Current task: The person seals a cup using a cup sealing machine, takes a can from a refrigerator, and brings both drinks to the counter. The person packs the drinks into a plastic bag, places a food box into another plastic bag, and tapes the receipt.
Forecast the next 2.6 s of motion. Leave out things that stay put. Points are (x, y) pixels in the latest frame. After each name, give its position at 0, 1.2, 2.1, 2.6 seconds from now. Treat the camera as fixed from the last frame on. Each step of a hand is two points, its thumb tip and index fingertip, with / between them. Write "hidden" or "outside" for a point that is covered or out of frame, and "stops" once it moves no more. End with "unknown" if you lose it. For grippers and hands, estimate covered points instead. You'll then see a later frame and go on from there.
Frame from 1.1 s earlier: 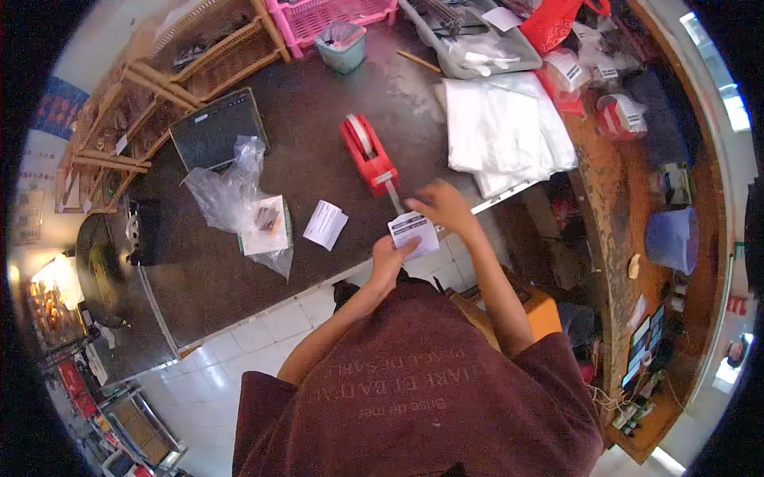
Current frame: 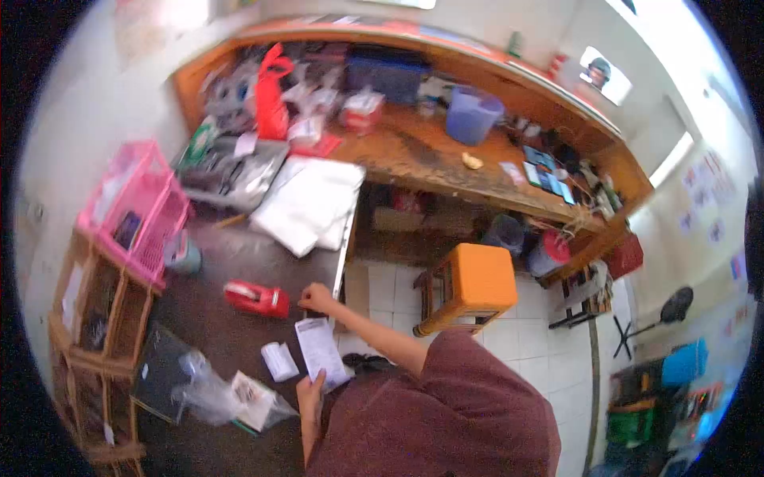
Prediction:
long white printed receipt: (320, 352) (264, 435) stops
strip of clear tape: (306, 315) (251, 392) hidden hidden
left hand: (325, 370)/(326, 373) (265, 459)/(268, 463) (264, 320)/(288, 303) (289, 309)/(292, 311)
right hand: (297, 305)/(303, 300) (248, 384)/(253, 383) (256, 299)/(266, 293) (339, 326)/(350, 329)

